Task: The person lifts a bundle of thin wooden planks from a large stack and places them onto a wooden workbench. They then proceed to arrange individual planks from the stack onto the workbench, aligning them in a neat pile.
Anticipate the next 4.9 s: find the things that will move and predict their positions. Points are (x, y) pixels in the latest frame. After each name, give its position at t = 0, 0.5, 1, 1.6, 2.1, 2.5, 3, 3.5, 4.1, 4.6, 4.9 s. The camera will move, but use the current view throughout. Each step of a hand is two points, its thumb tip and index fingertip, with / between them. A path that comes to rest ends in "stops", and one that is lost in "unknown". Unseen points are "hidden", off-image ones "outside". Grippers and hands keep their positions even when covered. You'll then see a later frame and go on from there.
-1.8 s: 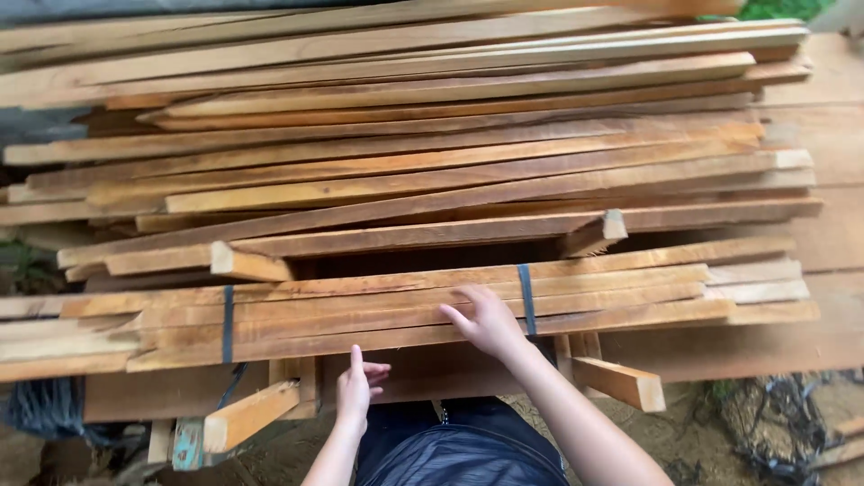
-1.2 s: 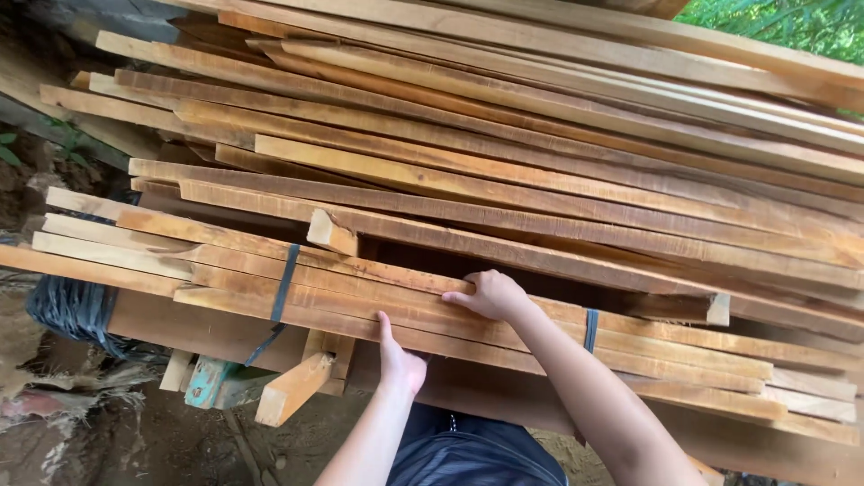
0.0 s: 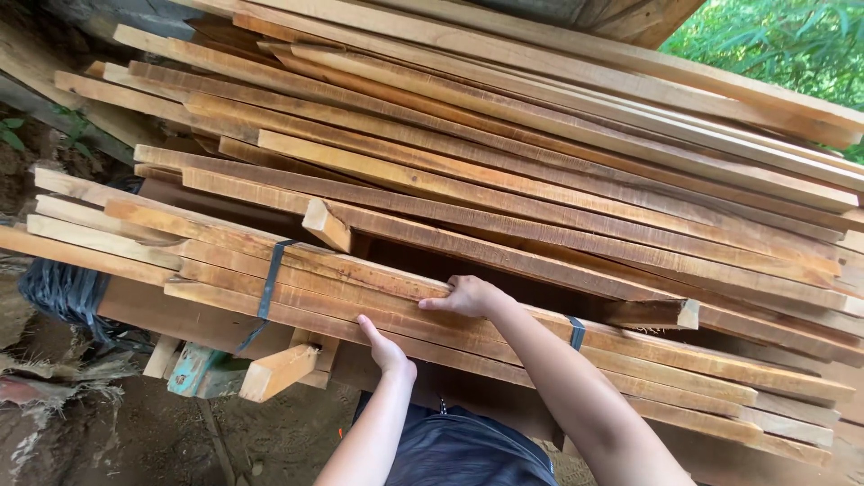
bundle of thin wooden planks tied with black straps: (425, 313) (424, 343) (405, 373) (415, 375) (430, 367) (448, 377) (461, 376) (431, 370) (406, 368) (398, 366) (430, 385)
left hand: (359, 296)/(379, 322) (355, 338)/(376, 355) (373, 345)/(393, 347) (477, 428)/(463, 454) (625, 414)/(590, 400) (629, 406)/(598, 400) (636, 403)/(598, 393) (626, 397)/(590, 386) (558, 374)/(518, 363) (542, 367)/(511, 370) (519, 400)/(518, 386)
right hand: (420, 308)/(450, 300) (418, 347)/(455, 313) (416, 410)/(441, 363) (514, 425)/(516, 422) (626, 443)/(587, 402) (660, 436)/(601, 398) (652, 426)/(602, 401) (632, 423)/(584, 404) (549, 405)/(516, 380) (541, 407)/(506, 409) (528, 452)/(536, 437)

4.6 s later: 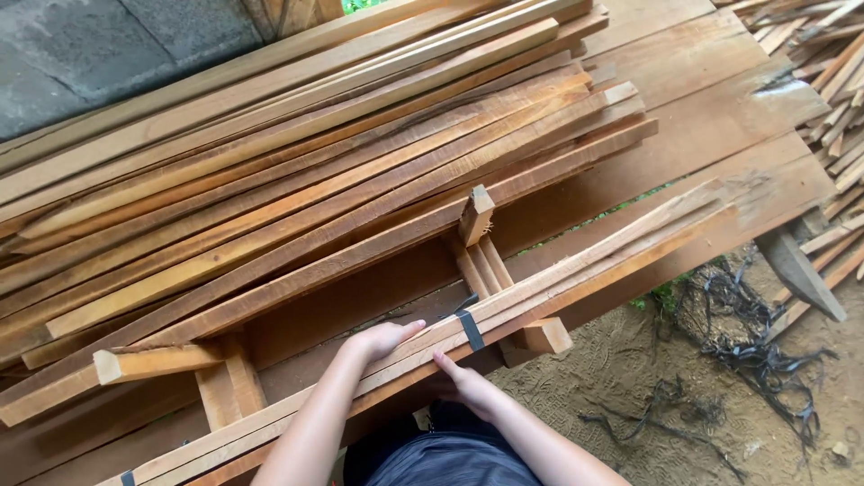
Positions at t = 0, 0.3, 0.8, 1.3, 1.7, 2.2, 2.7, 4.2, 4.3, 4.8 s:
bundle of thin wooden planks tied with black straps: (304, 412) (305, 413) (311, 417) (317, 419) (308, 429) (265, 444) (276, 424) (319, 416) (313, 410) (305, 375)
left hand: (420, 322)/(412, 340) (395, 366)/(393, 354) (291, 462)/outside (268, 428)/(310, 407) outside outside outside/(176, 467) (237, 442)/(267, 435) (236, 433)/(270, 443) (223, 430)/(265, 403)
right hand: (438, 353)/(429, 373) (407, 404)/(410, 387) (336, 430)/(373, 383) (307, 420)/(340, 378) (293, 415)/(313, 396) outside/(164, 455) (126, 477)/(157, 468) (281, 397)/(332, 390) (270, 390)/(326, 382) (257, 371)/(315, 343)

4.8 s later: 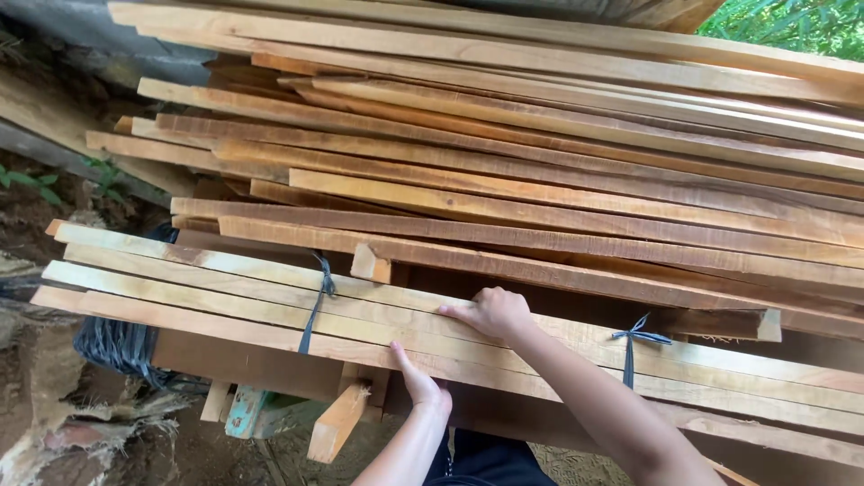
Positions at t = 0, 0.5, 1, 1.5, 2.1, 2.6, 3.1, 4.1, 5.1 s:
bundle of thin wooden planks tied with black straps: (473, 344) (475, 342) (464, 346) (481, 343) (483, 343) (474, 338) (465, 337) (415, 327) (450, 325)
left hand: (389, 349)/(411, 339) (428, 350)/(433, 356) (557, 393)/(594, 347) (596, 401)/(604, 337) (562, 367)/(553, 326) (453, 312)/(414, 283) (441, 306)/(426, 293) (215, 306)/(244, 311) (244, 361)/(262, 354)
right hand: (440, 316)/(485, 319) (489, 326)/(488, 319) (693, 385)/(635, 381) (698, 388)/(643, 377) (674, 376)/(637, 393) (500, 341)/(520, 298) (476, 346)/(472, 332) (242, 282)/(294, 271) (317, 320)/(315, 308)

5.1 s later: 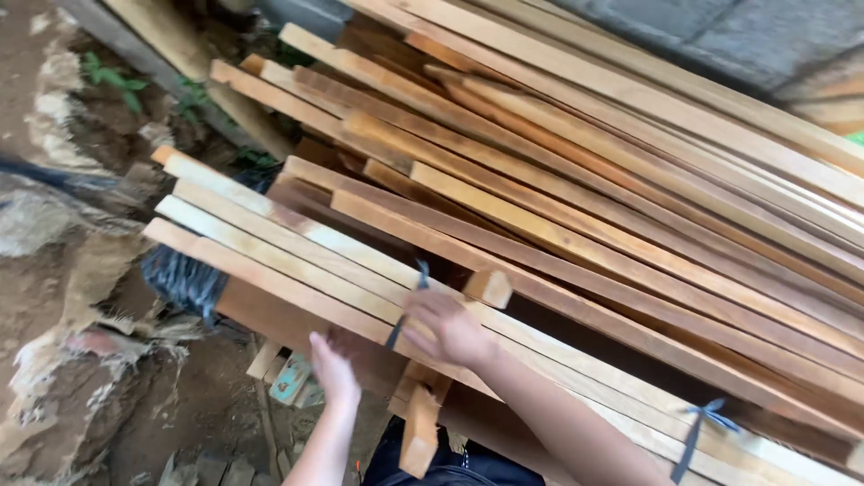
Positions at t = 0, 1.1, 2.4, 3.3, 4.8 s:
bundle of thin wooden planks tied with black straps: (547, 375) (575, 397) outside outside outside
left hand: (311, 339)/(320, 333) (480, 395)/(475, 377) outside outside outside
right hand: (407, 327)/(408, 313) (592, 402)/(578, 361) outside outside outside

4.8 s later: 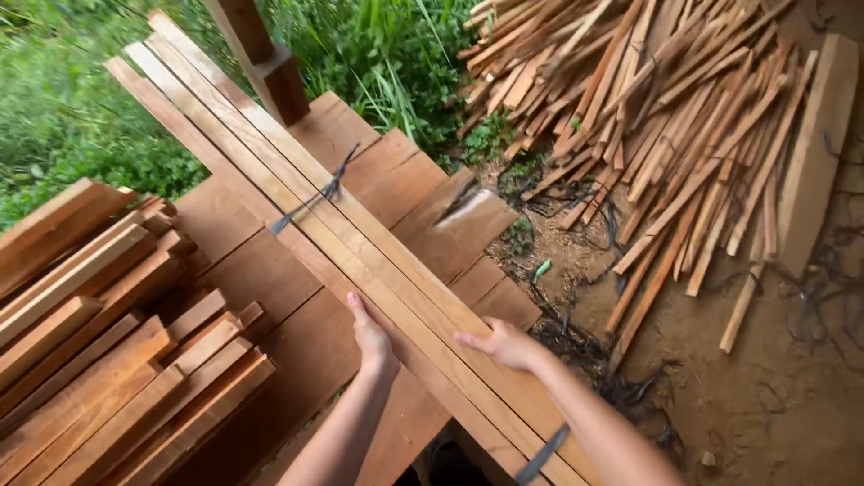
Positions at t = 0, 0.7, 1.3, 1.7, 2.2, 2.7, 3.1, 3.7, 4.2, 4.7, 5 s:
bundle of thin wooden planks tied with black straps: (416, 328) (416, 277) (421, 262) (421, 263) (424, 256) (418, 259) (416, 260) (407, 249) stops
left hand: (353, 286)/(373, 304) (362, 234)/(373, 263) (371, 229)/(368, 249) (393, 251)/(372, 263) (394, 249)/(375, 259) (391, 251)/(370, 261) (392, 253)/(368, 262) (453, 300)/(415, 310) (453, 300)/(415, 309) stops
right hand: (455, 340)/(469, 337) (451, 278)/(462, 283) (454, 264)/(462, 269) (457, 273)/(465, 258) (456, 260)/(474, 258) (453, 260)/(471, 258) (448, 260)/(467, 261) (456, 284)/(486, 269) stops

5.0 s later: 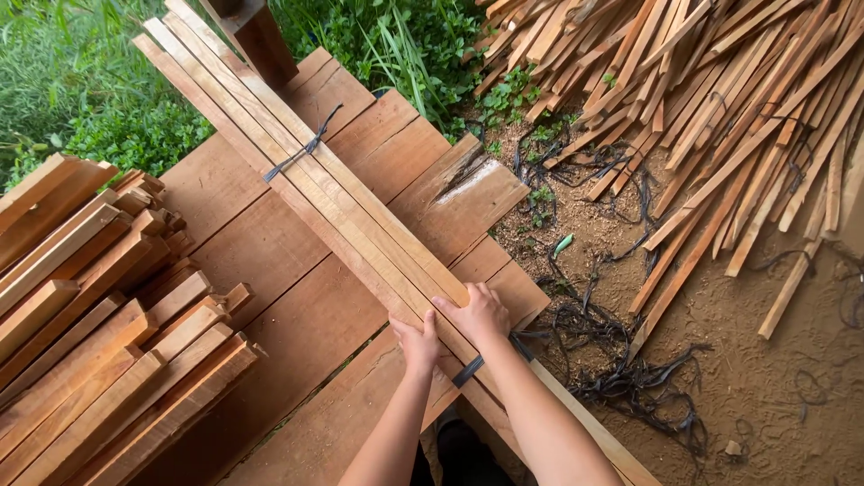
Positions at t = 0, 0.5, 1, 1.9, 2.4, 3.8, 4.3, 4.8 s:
bundle of thin wooden planks tied with black straps: (386, 259) (354, 247) stops
left hand: (434, 314)/(392, 313) (373, 382)/(338, 358) outside outside outside outside outside outside
right hand: (436, 303)/(463, 288) (439, 363)/(469, 325) outside/(259, 451) outside outside outside outside outside

